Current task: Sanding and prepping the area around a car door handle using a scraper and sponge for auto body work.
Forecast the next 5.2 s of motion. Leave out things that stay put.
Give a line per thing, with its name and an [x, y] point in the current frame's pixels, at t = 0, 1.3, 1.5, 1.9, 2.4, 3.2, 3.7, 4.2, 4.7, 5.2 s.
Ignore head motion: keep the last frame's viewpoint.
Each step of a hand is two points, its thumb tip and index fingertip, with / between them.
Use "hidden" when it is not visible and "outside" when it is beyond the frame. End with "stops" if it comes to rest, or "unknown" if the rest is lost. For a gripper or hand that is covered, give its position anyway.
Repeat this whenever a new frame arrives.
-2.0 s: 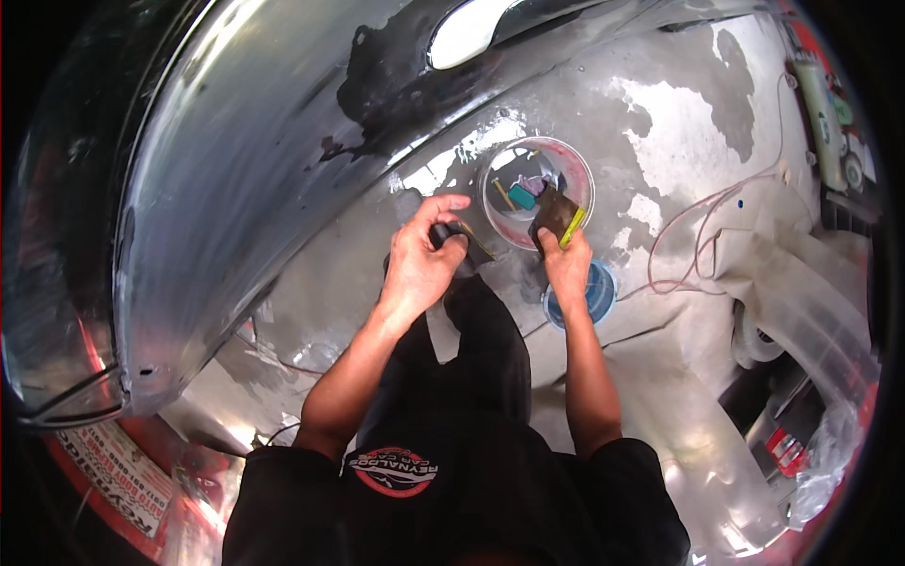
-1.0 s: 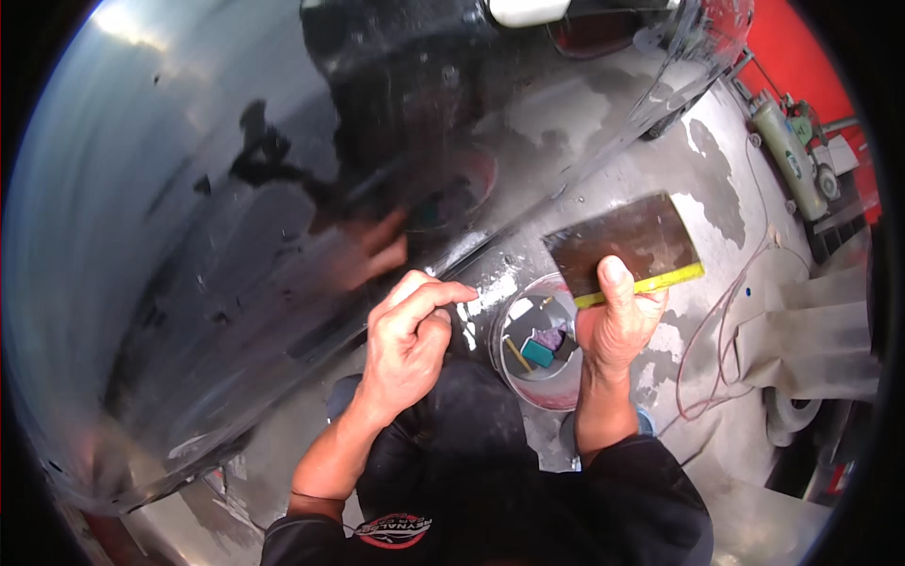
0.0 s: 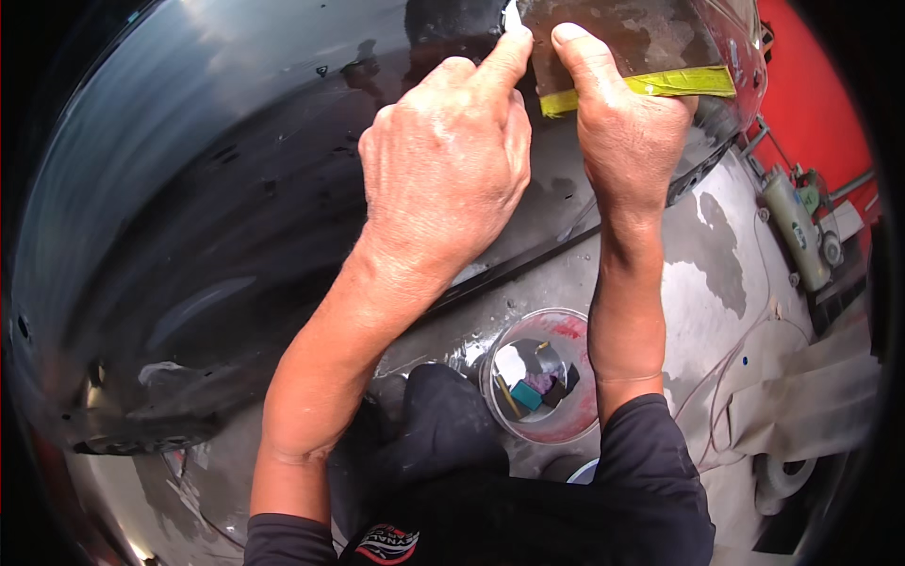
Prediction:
metal scraper with yellow taped edge: [632, 50] [618, 33] [621, 37] [626, 37] [608, 45] [610, 4] [589, 12] [597, 5] outside [584, 6]
left hand: [510, 100]/[519, 46] [512, 106]/[513, 60] [510, 109]/[509, 65] [512, 109]/[511, 63] [514, 106]/[510, 61] [513, 109]/[511, 67] [511, 99]/[507, 58] [506, 105]/[505, 67] [517, 100]/[531, 46] [515, 108]/[510, 62]
right hand: [565, 43]/[569, 34] [568, 31]/[576, 9] [565, 39]/[582, 11] [568, 36]/[583, 6] [555, 58]/[572, 21] outside/[567, 4] [559, 3]/[551, 11] outside outside outside

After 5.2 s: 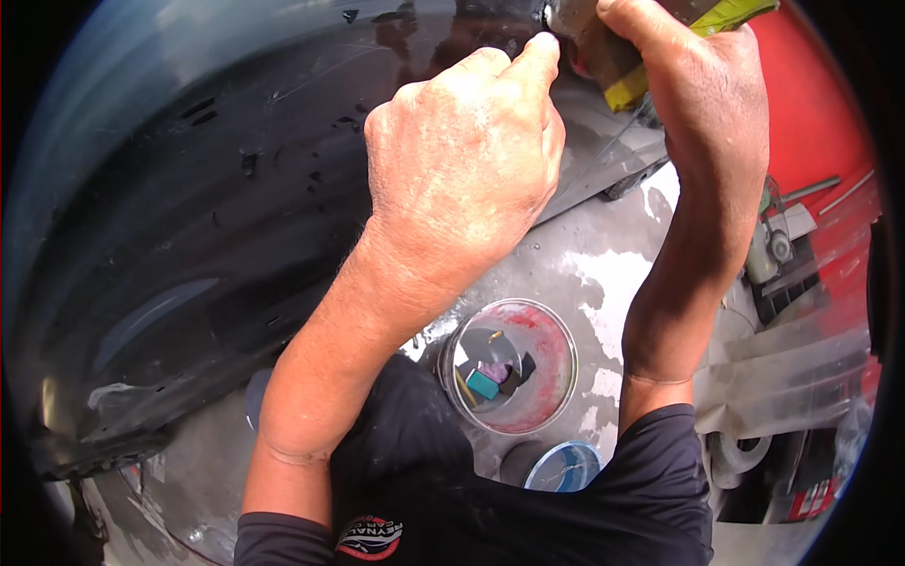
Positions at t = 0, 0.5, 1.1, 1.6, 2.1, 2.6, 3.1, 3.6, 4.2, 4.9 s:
metal scraper with yellow taped edge: [658, 28] [658, 65] [658, 158] [657, 150] [667, 128] [676, 123] [546, 81] [629, 124] [563, 318] [625, 115]
folded black sandpaper: hidden hidden hidden [468, 167] [485, 97] [502, 25] [429, 49] hidden hidden [520, 0]
left hand: [536, 103]/[537, 55] [531, 113]/[529, 51] [510, 182]/[500, 170] [519, 162]/[503, 156] [580, 85]/[565, 22] [558, 46]/[524, 19] [509, 54]/[481, 35] [529, 55]/[482, 49] [461, 344]/[472, 327] [543, 29]/outside
right hand: [630, 7]/outside [610, 61]/[629, 32] [620, 145]/[636, 133] [621, 140]/[631, 127] [625, 115]/[639, 99] [648, 102]/[654, 88] [568, 87]/[580, 52] [602, 129]/[621, 110] [546, 321]/[542, 317] [662, 83]/[649, 80]

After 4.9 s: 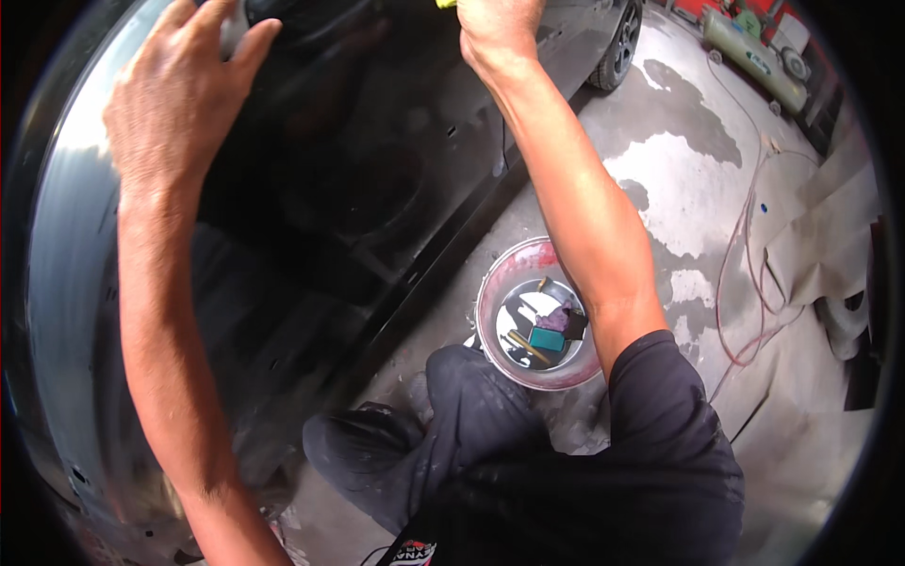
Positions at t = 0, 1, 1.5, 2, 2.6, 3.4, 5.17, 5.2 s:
metal scraper with yellow taped edge: [447, 4] [412, 11] hidden hidden [411, 18] [415, 16] [409, 24] [413, 24]
folded black sandpaper: [229, 37] [185, 53] [182, 53] [182, 52] [179, 56] [183, 55] [187, 49] [189, 47]
left hand: [264, 32]/outside [245, 35]/outside [230, 41]/[199, 3] [230, 42]/[198, 5] [224, 41]/outside [225, 42]/[195, 4] [231, 38]/[202, 2] [230, 37]/[204, 2]

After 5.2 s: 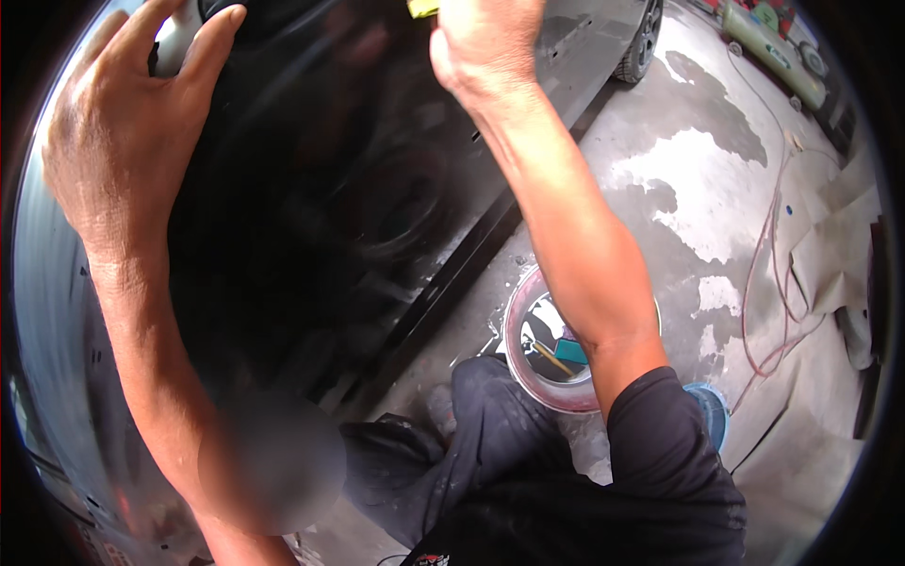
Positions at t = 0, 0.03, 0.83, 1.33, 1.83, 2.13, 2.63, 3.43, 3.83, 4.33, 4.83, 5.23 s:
metal scraper with yellow taped edge: [423, 7] [428, 7] [366, 72] [335, 89] [338, 89] [350, 60] [369, 31] [271, 78] [230, 72] [243, 51] [215, 80] [183, 67]
folded black sandpaper: [157, 59] [159, 57] [110, 143] [103, 136] [87, 201] [82, 248] [86, 336] [424, 370] stops
left hand: [207, 41]/[171, 5] [206, 40]/[173, 4] [94, 103]/[100, 68] [95, 103]/[106, 65] [109, 69]/[131, 28] [96, 42]/[127, 2] [106, 274]/[101, 210] [427, 361]/[439, 343] stops
right hand: outside outside [273, 58]/[285, 53] [235, 84]/[241, 74] [222, 95]/[225, 99] [242, 94]/[271, 49] [302, 99]/[284, 87] [231, 81]/[216, 78] [224, 88]/[230, 76] [253, 87]/[262, 21] [221, 93]/[213, 83] [229, 36]/outside

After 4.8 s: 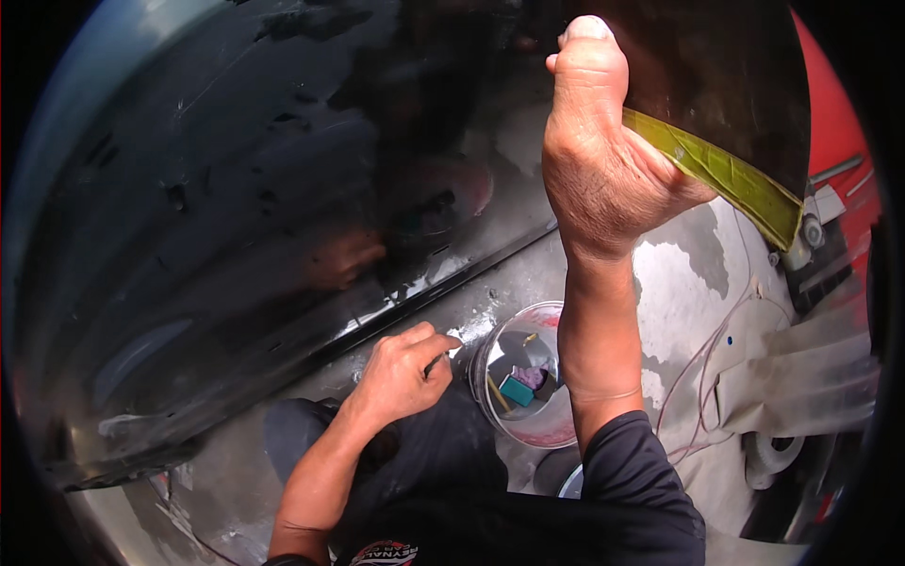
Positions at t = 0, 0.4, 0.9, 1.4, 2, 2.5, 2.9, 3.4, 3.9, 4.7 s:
metal scraper with yellow taped edge: [707, 99] [729, 85] [736, 61] [560, 314] [506, 392] stops
folded black sandpaper: [431, 366] [435, 366] [436, 365] [453, 363] [474, 360] [491, 345] [539, 338] [586, 319] [640, 47] [619, 10]
left hand: [438, 357]/[456, 345] [440, 357]/[457, 343] [443, 360]/[457, 345] [435, 343]/[440, 319] [471, 355]/[485, 324] [488, 338]/[481, 328] [565, 369]/[544, 294] [559, 311]/[554, 298] [458, 316]/[459, 309] [453, 321]/[456, 315]
right hand: [570, 29]/[599, 28] [635, 20]/[690, 37] [608, 6]/[632, 4] [538, 331]/[541, 319] [495, 386]/[508, 350] [509, 357]/[516, 331] [512, 352]/[561, 295] [564, 325]/[580, 279] [594, 28]/[627, 4] outside

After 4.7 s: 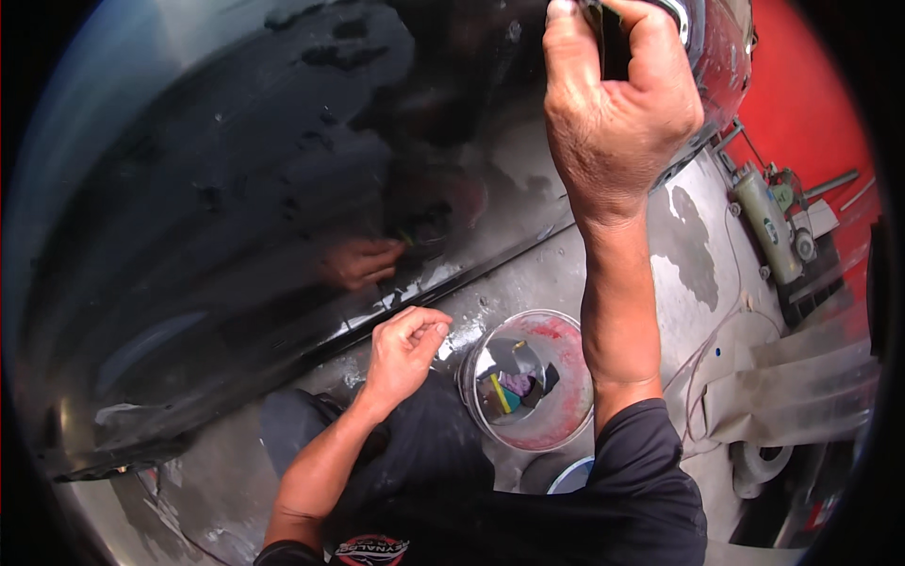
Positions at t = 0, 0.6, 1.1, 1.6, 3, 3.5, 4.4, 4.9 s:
folded black sandpaper: [605, 34] hidden hidden hidden [619, 45] [667, 39] [632, 30] [636, 46]
left hand: [440, 325]/[443, 319] [448, 332]/[451, 328] [448, 332]/[450, 329] [445, 330]/[447, 327] [450, 340]/[452, 336] [446, 343]/[448, 338] stops
right hand: [568, 2]/outside outside outside outside [579, 1]/outside outside [596, 8]/[620, 1] [667, 12]/[670, 7]

